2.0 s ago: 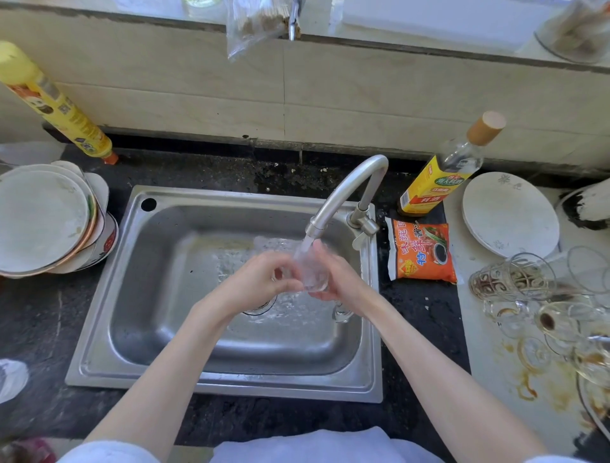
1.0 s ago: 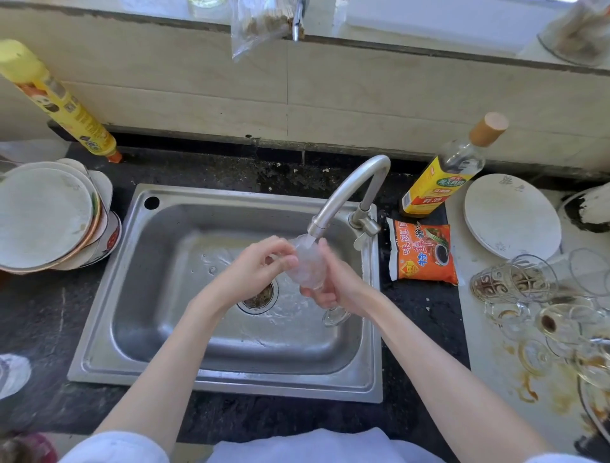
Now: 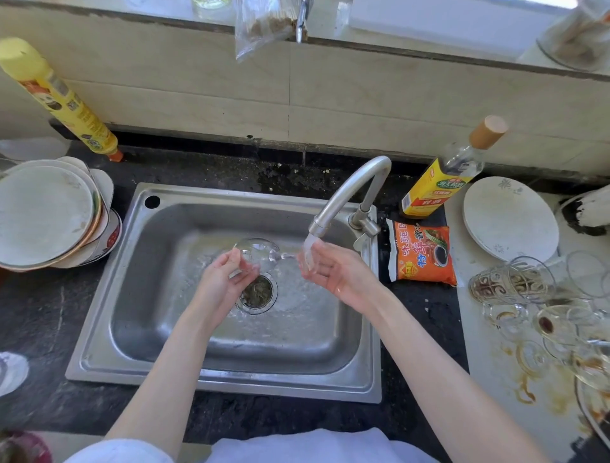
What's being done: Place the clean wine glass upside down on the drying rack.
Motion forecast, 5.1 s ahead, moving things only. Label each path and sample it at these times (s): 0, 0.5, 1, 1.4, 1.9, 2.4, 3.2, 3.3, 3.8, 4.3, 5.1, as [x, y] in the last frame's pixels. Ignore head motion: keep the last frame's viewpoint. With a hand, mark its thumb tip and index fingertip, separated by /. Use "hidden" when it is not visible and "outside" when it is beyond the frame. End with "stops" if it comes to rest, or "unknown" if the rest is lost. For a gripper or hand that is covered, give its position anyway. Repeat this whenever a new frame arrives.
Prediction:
small clear wine glass: [267, 255] [279, 250] [306, 258] [305, 255] [307, 257] [309, 252] [316, 269] [317, 269] [322, 273] [346, 267] outside
metal faucet handle: [362, 242] [362, 242] [362, 242] [362, 242] [365, 238] [382, 226] [375, 228] stops
left hand: [238, 249]/[245, 261] [272, 251]/[269, 255] [315, 275]/[313, 273] [317, 265]/[314, 266] [319, 272]/[314, 272] [318, 267]/[317, 269] [327, 291]/[326, 289] [325, 293]/[319, 277] [318, 305]/[305, 266] [339, 304]/[333, 249] outside
right hand: [309, 244]/[298, 247] [320, 267]/[310, 277] [333, 271]/[313, 276] [357, 252]/[353, 249] [357, 247]/[352, 244] [401, 223]/[383, 224] [318, 277]/[317, 277] [325, 271]/[325, 273] [338, 261]/[332, 262] [370, 266]/[365, 276] outside

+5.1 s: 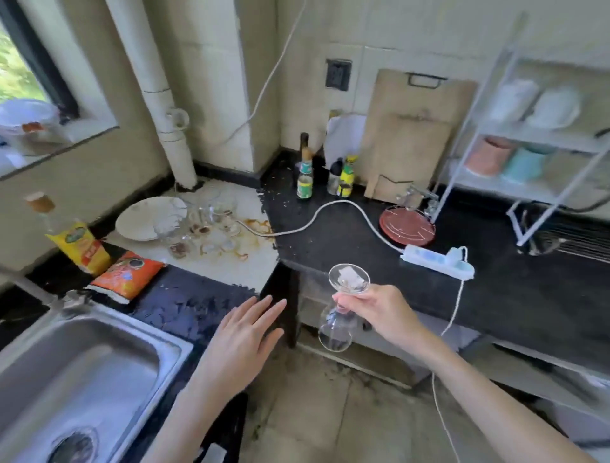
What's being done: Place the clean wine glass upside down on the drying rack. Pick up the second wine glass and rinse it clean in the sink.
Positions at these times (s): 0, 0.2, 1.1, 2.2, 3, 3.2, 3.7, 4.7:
small clear wine glass: [340, 315] [452, 329] outside outside outside outside outside hidden
left hand: [282, 321]/[281, 307] [393, 327]/[385, 304] outside outside outside outside [573, 259]/[549, 242] [270, 295]/[233, 291]
right hand: [339, 299]/[337, 307] [466, 314]/[457, 315] outside outside outside outside outside/[595, 232] [287, 260]/[271, 244]

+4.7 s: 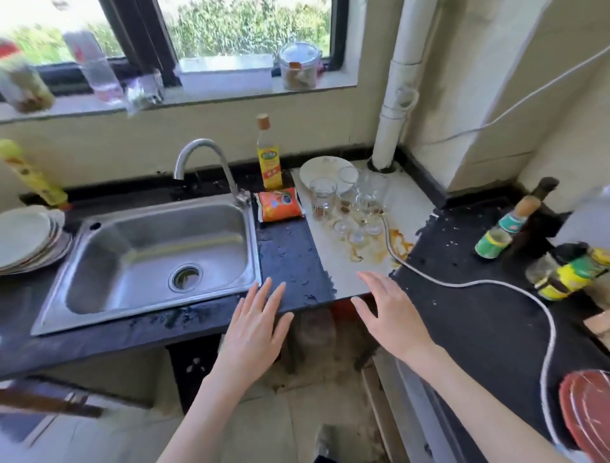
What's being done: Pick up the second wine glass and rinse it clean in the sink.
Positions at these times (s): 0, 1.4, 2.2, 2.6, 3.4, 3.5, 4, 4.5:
large clear wine glass: [364, 216] [344, 202] [158, 198] [148, 205] [171, 208] [169, 207] [172, 203] [178, 200]
metal faucet handle: [245, 198] [245, 198] [245, 198] [245, 198] [238, 206] [238, 206] [235, 202] [229, 199]
left hand: [293, 310]/[281, 276] [325, 241]/[314, 209] [187, 222]/[171, 197] [172, 221]/[156, 205] [189, 227]/[178, 214] [189, 226]/[177, 213] [190, 220]/[182, 211] [196, 218]/[184, 206]
right hand: [353, 297]/[357, 269] [337, 223]/[339, 194] [163, 198]/[176, 181] [214, 195]/[221, 195] [221, 221]/[225, 199] [226, 239]/[226, 222] [233, 222]/[237, 202] [206, 212]/[206, 214]

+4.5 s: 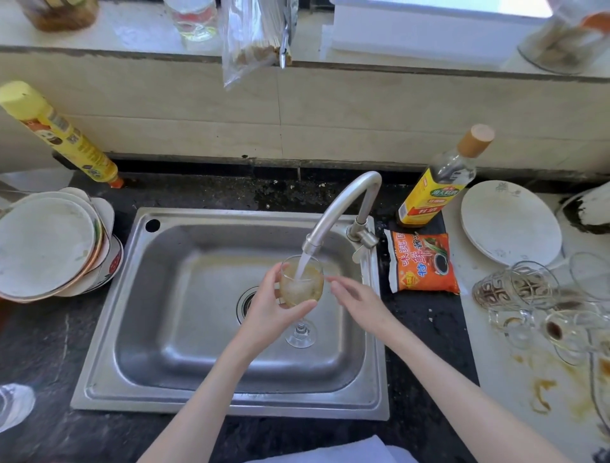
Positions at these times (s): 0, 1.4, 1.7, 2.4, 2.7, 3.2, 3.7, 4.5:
large clear wine glass: [301, 288] [302, 286] [304, 288] [305, 314] [301, 309] [301, 278] [289, 275] [303, 280]
left hand: [316, 303]/[294, 265] [312, 296]/[291, 261] [298, 283]/[296, 262] [293, 288]/[296, 316] [292, 287]/[293, 306] [296, 267]/[282, 253] [306, 250]/[280, 242] [320, 260]/[292, 242]
right hand: [328, 284]/[321, 275] [318, 279]/[299, 275] [321, 277]/[302, 274] [318, 294]/[306, 325] [317, 292]/[306, 320] [320, 258]/[294, 265] [303, 256]/[279, 259] [320, 259]/[292, 265]

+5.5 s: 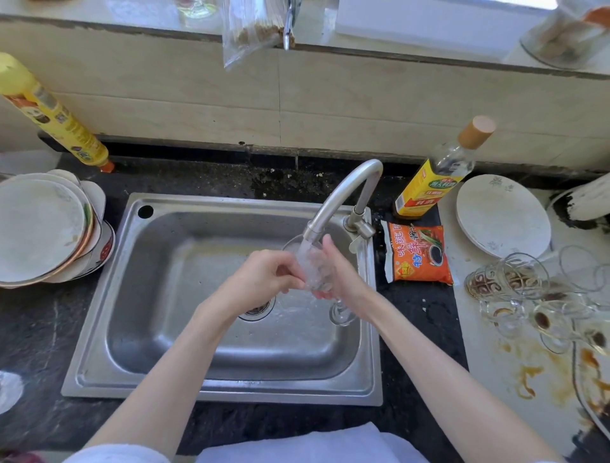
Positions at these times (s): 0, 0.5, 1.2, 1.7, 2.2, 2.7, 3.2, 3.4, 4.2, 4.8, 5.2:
large clear wine glass: [315, 269] [312, 263] [318, 278] [320, 278] [320, 288] [313, 271] [309, 260] [307, 259] [263, 246] [280, 266] [286, 248]
left hand: [300, 285]/[304, 284] [320, 282]/[300, 275] [308, 302]/[307, 295] [305, 298]/[310, 295] [309, 318]/[320, 319] [309, 284]/[298, 284] [306, 268]/[292, 270] [300, 251]/[285, 266] [236, 229]/[236, 251] [255, 257]/[257, 276] [290, 246]/[279, 259]
right hand: [319, 236]/[292, 259] [322, 236]/[296, 254] [321, 231]/[291, 269] [319, 231]/[286, 267] [311, 242]/[299, 261] [310, 241]/[300, 252] [323, 227]/[289, 250] [313, 225]/[287, 266] [316, 234]/[304, 253] [312, 246]/[308, 245] [334, 265]/[318, 266]

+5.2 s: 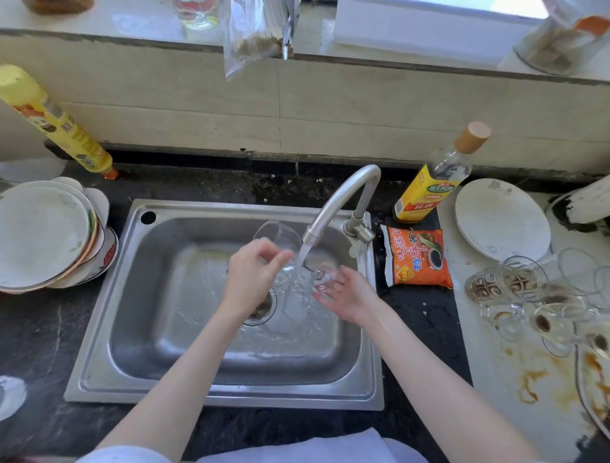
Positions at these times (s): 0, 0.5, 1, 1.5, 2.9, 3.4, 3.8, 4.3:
large clear wine glass: [286, 252] [307, 260] [308, 261] [307, 261] [315, 293] [398, 402] outside hidden
metal faucet handle: [358, 247] [358, 247] [367, 238] [369, 230] [370, 237] [370, 237] [370, 237] hidden
left hand: [290, 251]/[279, 263] [317, 279]/[303, 280] [318, 277]/[303, 280] [318, 275]/[306, 279] [316, 320]/[293, 278] [340, 412]/[342, 333] outside unknown
right hand: [335, 269]/[318, 270] [354, 255]/[347, 250] [377, 237]/[358, 239] [390, 228]/[369, 233] [322, 276]/[317, 279] [416, 367]/[408, 407] outside unknown

